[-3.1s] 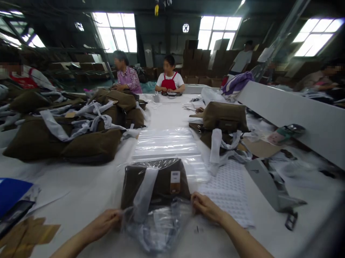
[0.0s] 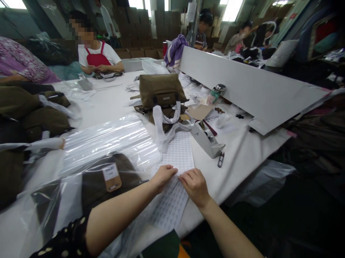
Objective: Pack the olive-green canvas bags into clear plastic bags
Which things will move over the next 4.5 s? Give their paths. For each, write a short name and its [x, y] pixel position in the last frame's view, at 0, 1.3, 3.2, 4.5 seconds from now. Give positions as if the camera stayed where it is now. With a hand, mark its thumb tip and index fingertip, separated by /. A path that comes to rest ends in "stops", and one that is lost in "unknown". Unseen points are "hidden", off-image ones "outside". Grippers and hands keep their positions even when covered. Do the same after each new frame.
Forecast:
olive-green canvas bag in a clear plastic bag: [86, 192] [88, 207] [65, 204] [88, 199]
white sheet of small stickers: [170, 202] hidden [170, 189] [170, 189]
left hand: [178, 170]/[176, 172] [18, 228]/[28, 211] outside outside
right hand: [182, 178]/[182, 180] [21, 196]/[27, 205] unknown

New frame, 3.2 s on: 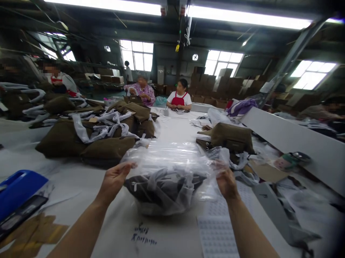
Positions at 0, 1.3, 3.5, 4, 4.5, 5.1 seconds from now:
olive-green canvas bag in a clear plastic bag: [167, 186] [159, 192] hidden hidden [165, 184] [169, 188]
grey tape dispenser: [280, 214] [280, 214] [272, 205] [271, 206] stops
left hand: [132, 166]/[134, 165] [112, 254]/[115, 256] unknown

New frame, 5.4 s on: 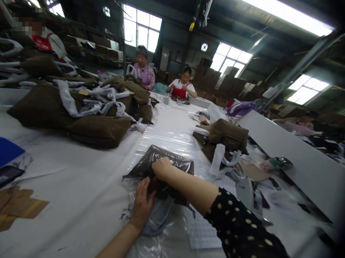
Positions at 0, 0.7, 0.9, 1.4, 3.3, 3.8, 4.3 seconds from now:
olive-green canvas bag in a clear plastic bag: [161, 176] [170, 177] [170, 177] [155, 196] hidden [157, 188] [149, 190]
left hand: [154, 192]/[150, 179] [155, 232]/[157, 204] [147, 242]/[149, 235] [119, 212]/[121, 203] unknown

